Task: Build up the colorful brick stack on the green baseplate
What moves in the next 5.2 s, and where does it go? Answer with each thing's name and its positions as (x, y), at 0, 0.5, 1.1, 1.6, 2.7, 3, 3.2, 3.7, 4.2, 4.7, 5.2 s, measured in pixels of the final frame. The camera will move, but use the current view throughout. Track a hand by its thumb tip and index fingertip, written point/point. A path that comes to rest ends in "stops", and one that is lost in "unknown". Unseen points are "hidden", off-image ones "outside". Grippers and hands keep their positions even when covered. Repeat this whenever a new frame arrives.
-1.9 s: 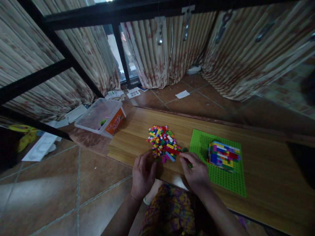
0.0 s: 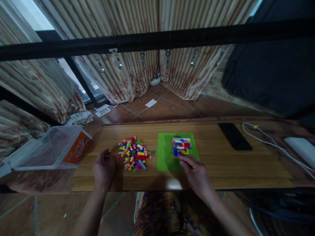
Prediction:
left hand: (111, 155)/(109, 150) (112, 149)/(112, 147) stops
right hand: (182, 161)/(177, 158) (191, 153)/(188, 151) (182, 153)/(180, 153) (149, 165)/(146, 166) (154, 158)/(151, 158) (151, 159)/(149, 161) (150, 159)/(149, 160) (148, 159)/(148, 161) (148, 160)/(147, 164) (150, 165)/(149, 167) (172, 165)/(172, 166)

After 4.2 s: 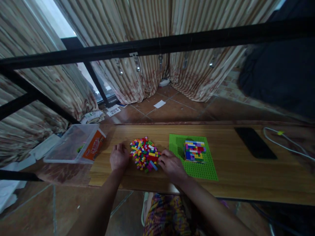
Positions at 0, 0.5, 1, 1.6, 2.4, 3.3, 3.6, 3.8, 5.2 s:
small pink brick: hidden hidden (185, 174) (192, 148) (187, 147) (188, 147) (188, 147) (186, 147) hidden
right hand: (159, 161)/(158, 165) (162, 167)/(161, 168) (186, 168)/(186, 170) (194, 148)/(190, 149) (190, 150)/(187, 149) (190, 147)/(191, 141) (189, 146)/(190, 142) (194, 146)/(193, 141) (161, 148)/(158, 150)

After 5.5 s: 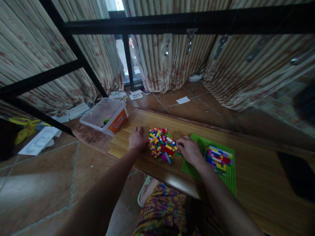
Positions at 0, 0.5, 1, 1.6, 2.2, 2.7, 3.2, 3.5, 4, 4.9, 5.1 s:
small red brick: (177, 144) (185, 155) (217, 165) (218, 155) (214, 154) (213, 154) (213, 154) hidden hidden hidden hidden
small light pink brick: hidden hidden hidden hidden hidden hidden hidden hidden hidden (152, 149) (164, 154)
right hand: (178, 145)/(175, 146) (187, 153)/(184, 155) (221, 168)/(217, 164) (222, 156)/(217, 156) (217, 156)/(215, 153) (216, 153)/(219, 149) (215, 152)/(217, 149) (222, 152)/(224, 148) (162, 162)/(160, 159) (153, 153)/(151, 157) (166, 156)/(162, 156)

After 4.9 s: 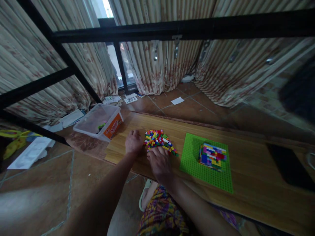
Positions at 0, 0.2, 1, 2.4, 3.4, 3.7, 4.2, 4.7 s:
small light pink brick: (149, 151) (161, 156) (214, 151) (215, 151) hidden hidden hidden hidden
right hand: (150, 156)/(148, 159) (163, 157)/(158, 158) (217, 152)/(214, 152) (219, 153)/(217, 150) (234, 155)/(233, 150) (200, 165)/(197, 161) (167, 165)/(167, 162) (170, 159)/(168, 158)

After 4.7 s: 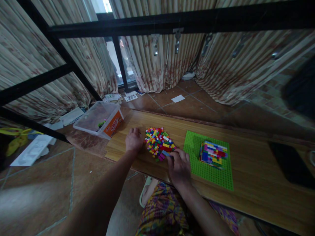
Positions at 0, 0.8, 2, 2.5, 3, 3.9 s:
long light blue brick: (166, 153) (234, 162) (219, 154) stops
right hand: (170, 156)/(168, 156) (238, 170)/(238, 171) (230, 159)/(225, 159) (237, 157)/(235, 155) (220, 151)/(220, 148) (236, 151)/(228, 153)

